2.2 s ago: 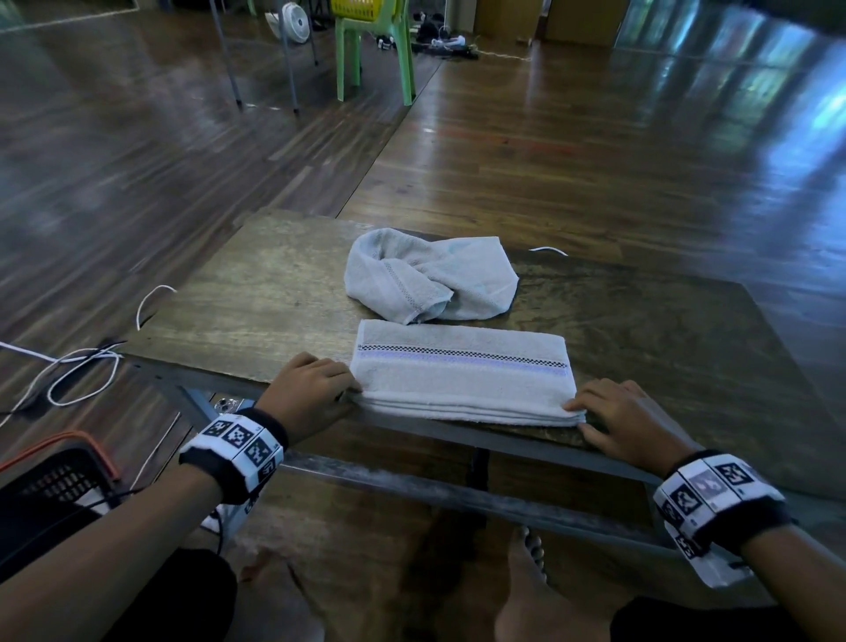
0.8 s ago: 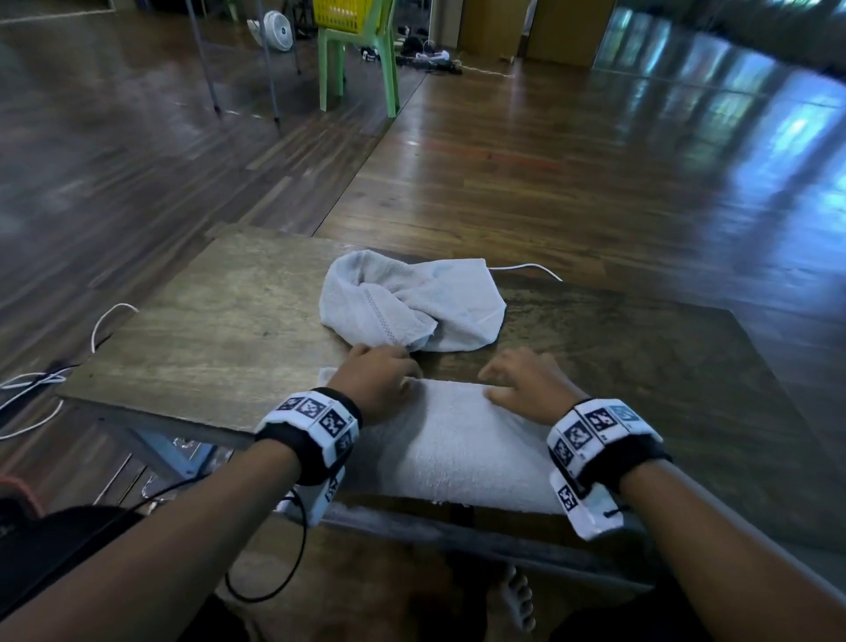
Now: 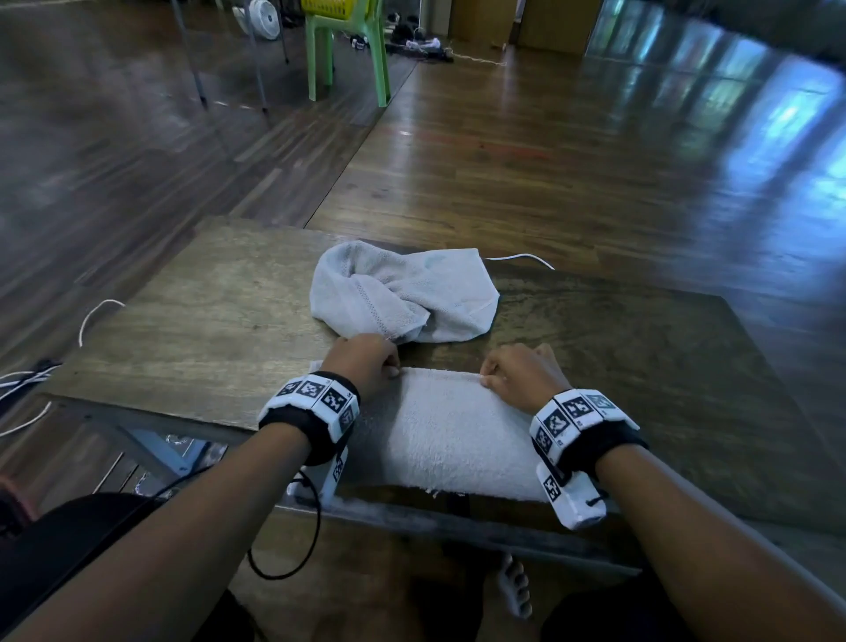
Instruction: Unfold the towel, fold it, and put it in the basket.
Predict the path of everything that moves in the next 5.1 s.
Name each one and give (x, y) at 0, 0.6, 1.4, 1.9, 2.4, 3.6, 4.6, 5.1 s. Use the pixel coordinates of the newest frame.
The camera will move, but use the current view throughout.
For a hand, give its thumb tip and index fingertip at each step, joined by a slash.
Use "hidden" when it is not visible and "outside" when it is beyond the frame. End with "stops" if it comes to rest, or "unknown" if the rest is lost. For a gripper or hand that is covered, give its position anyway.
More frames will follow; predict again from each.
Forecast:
white towel with checkered stripe: (443, 432) (444, 429) (434, 426) (435, 424) (406, 415) (392, 408) (418, 421) (404, 432)
left hand: (396, 366)/(397, 366) (360, 363)/(362, 363) (401, 400)/(413, 374) (417, 415)/(397, 364) (334, 375)/(321, 346) (486, 496)/(482, 474) (364, 418)/(345, 446) (342, 428)/(328, 446)
right hand: (480, 372)/(481, 378) (509, 373)/(508, 373) (472, 393)/(464, 368) (479, 405)/(490, 368) (496, 406)/(491, 380) (511, 384)/(514, 378) (411, 339)/(408, 336) (385, 351)/(386, 348)

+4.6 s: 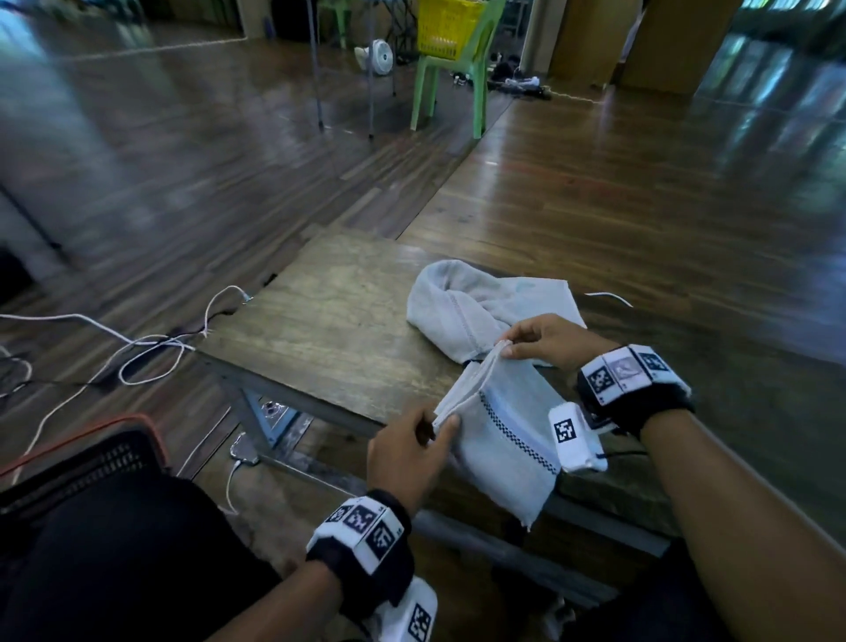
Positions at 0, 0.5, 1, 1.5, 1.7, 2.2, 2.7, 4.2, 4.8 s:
white towel with checkered stripe: (502, 430) (484, 440) (508, 462) (523, 471) (523, 471) (526, 463) (535, 463) (525, 456) (515, 472)
left hand: (458, 416)/(435, 439) (431, 423)/(416, 438) (441, 402)/(434, 408) (507, 406)/(508, 402) (507, 405)/(505, 409) (504, 391)/(500, 393) (531, 451)/(524, 413) (479, 421)/(466, 440) (474, 430)/(474, 427)
right hand: (502, 354)/(499, 351) (473, 362)/(474, 360) (524, 390)/(532, 393) (566, 424)/(567, 413) (565, 425)/(570, 419) (567, 405)/(567, 405) (555, 432)/(556, 404) (563, 438)/(591, 460) (568, 463)/(558, 456)

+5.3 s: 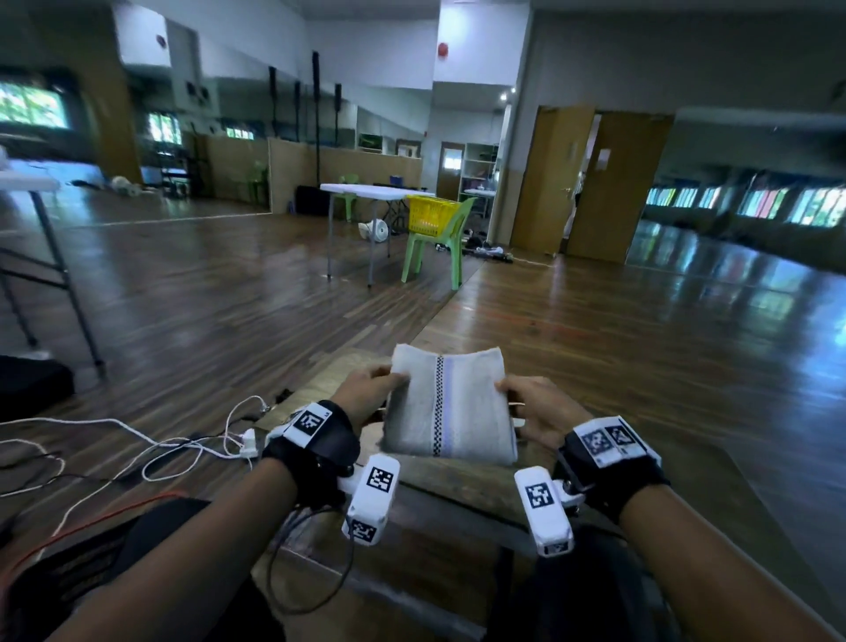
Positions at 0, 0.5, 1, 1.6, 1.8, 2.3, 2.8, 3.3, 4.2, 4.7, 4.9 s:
white towel with checkered stripe: (449, 404) (268, 393) (57, 500) (112, 601) (120, 596) (120, 593) (122, 590) (123, 602) (124, 589) stops
left hand: (406, 375)/(411, 373) (210, 374)/(205, 368) outside (63, 618)/(73, 613) (73, 616)/(81, 611) (68, 616)/(67, 613) (107, 593)/(93, 577) (111, 606)/(93, 591) (66, 446)/(48, 465) (240, 331)/(220, 339) (325, 328)/(309, 330)
right hand: (495, 388)/(492, 392) (323, 362)/(308, 365) (132, 448)/(118, 452) (151, 560)/(154, 570) (152, 563)/(154, 575) (156, 557)/(156, 562) (141, 581)/(147, 550) (136, 594)/(152, 560) (136, 422)/(153, 428) (314, 326)/(331, 335) (391, 324)/(405, 335)

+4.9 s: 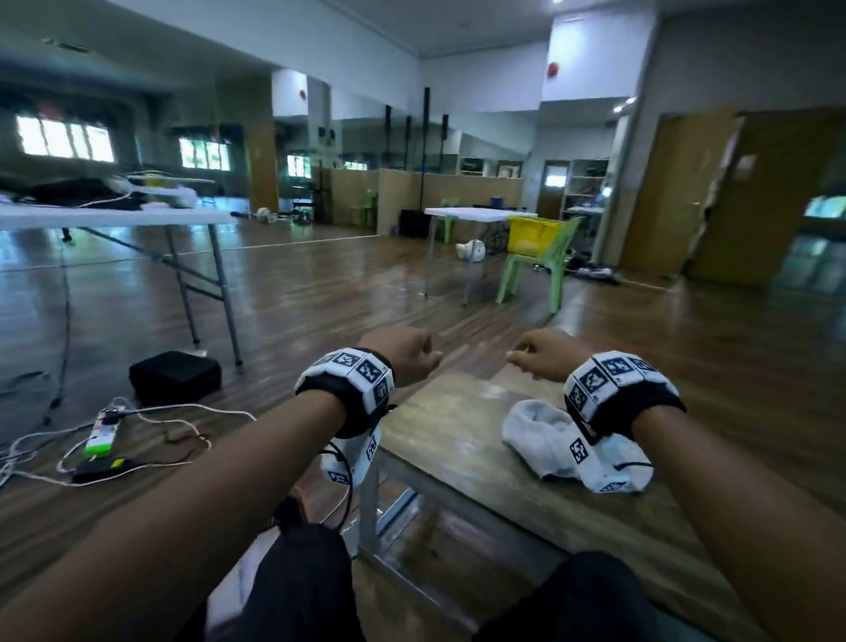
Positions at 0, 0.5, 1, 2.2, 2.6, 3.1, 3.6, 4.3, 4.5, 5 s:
white towel with checkered stripe: (562, 443) (562, 443) (562, 443) (588, 460) (618, 436) (661, 471) (641, 462) (627, 471) (653, 470) (690, 437)
left hand: (441, 353)/(424, 354) (548, 395)/(532, 398) (593, 449)/(579, 453) (610, 395)/(606, 398) (671, 317)/(659, 317) (678, 337)/(675, 337) (706, 304)/(685, 314) (699, 330)/(686, 337) (672, 362)/(648, 368) (601, 270)/(598, 274)
right hand: (504, 353)/(517, 365) (636, 426)/(640, 433) (649, 482)/(650, 485) (628, 409)/(631, 413) (699, 321)/(701, 323) (731, 322)/(735, 329) (700, 338)/(705, 335) (722, 314)/(721, 323) (770, 285)/(769, 289) outside

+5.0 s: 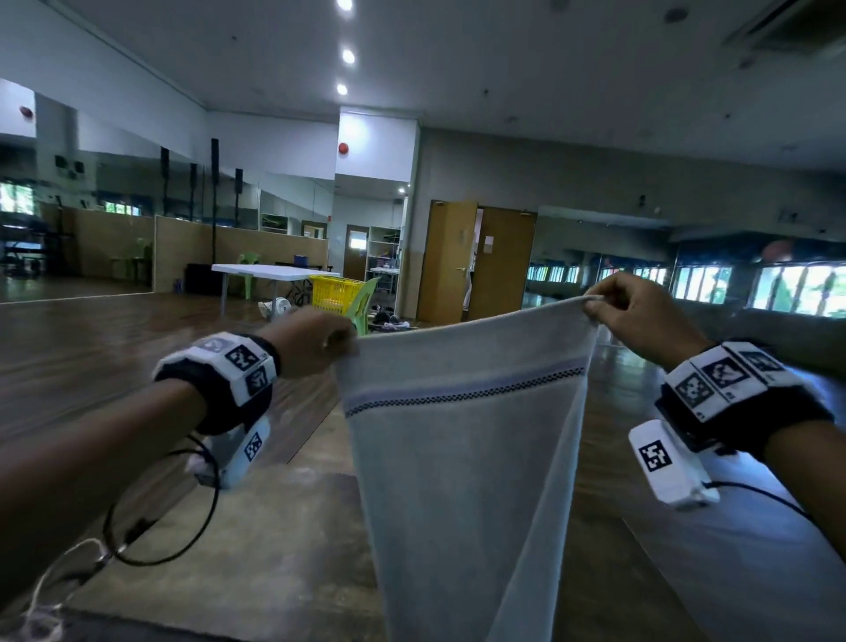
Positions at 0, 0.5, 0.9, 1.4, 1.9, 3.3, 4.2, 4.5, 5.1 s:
white towel with checkered stripe: (463, 483) (475, 365) (450, 400) (453, 346) (450, 406) (421, 611) (421, 600) (424, 598) (429, 587)
left hand: (354, 345)/(352, 349) (342, 115)/(341, 128) (348, 248)/(351, 270) (362, 189)/(363, 190) (351, 302)/(353, 307) (357, 522)/(357, 523) (369, 537)/(367, 536) (371, 539)/(371, 539) (362, 515)/(360, 514)
right hand: (586, 301)/(583, 299) (679, 147)/(689, 144) (588, 273)/(583, 272) (591, 221)/(589, 217) (570, 323)/(568, 321) (496, 549)/(494, 550) (501, 566)/(502, 562) (505, 562)/(504, 558) (526, 548)/(521, 538)

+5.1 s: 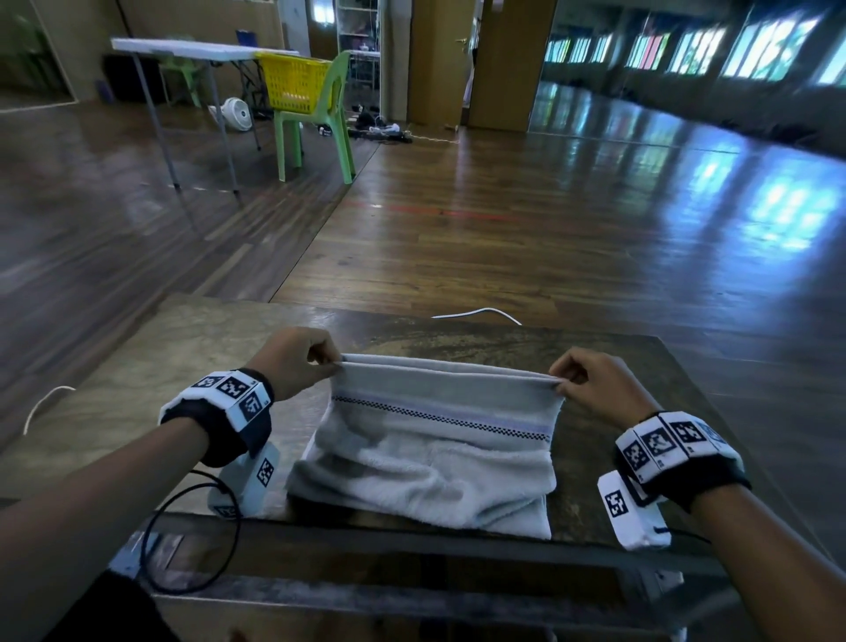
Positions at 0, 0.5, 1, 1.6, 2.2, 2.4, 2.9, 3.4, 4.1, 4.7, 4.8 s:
white towel with checkered stripe: (434, 443) (444, 454) (463, 315) (430, 511) (424, 487) (428, 487) (429, 479) (429, 476) (430, 437) stops
left hand: (337, 367)/(334, 366) (283, 331)/(293, 330) (268, 175)/(268, 176) (295, 466)/(292, 460) (313, 424)/(314, 424) (323, 425)/(323, 423) (325, 416)/(325, 413) (325, 420)/(326, 413) (312, 465)/(319, 448) (309, 457)/(315, 457) (307, 449)/(313, 449)
right hand: (559, 390)/(553, 381) (626, 402)/(620, 390) (681, 200)/(671, 196) (585, 499)/(578, 496) (530, 442)/(527, 441) (528, 442)/(525, 440) (530, 435)/(529, 435) (531, 440)/(525, 431) (548, 484)/(537, 467) (552, 479)/(542, 472) (556, 473)/(546, 465)

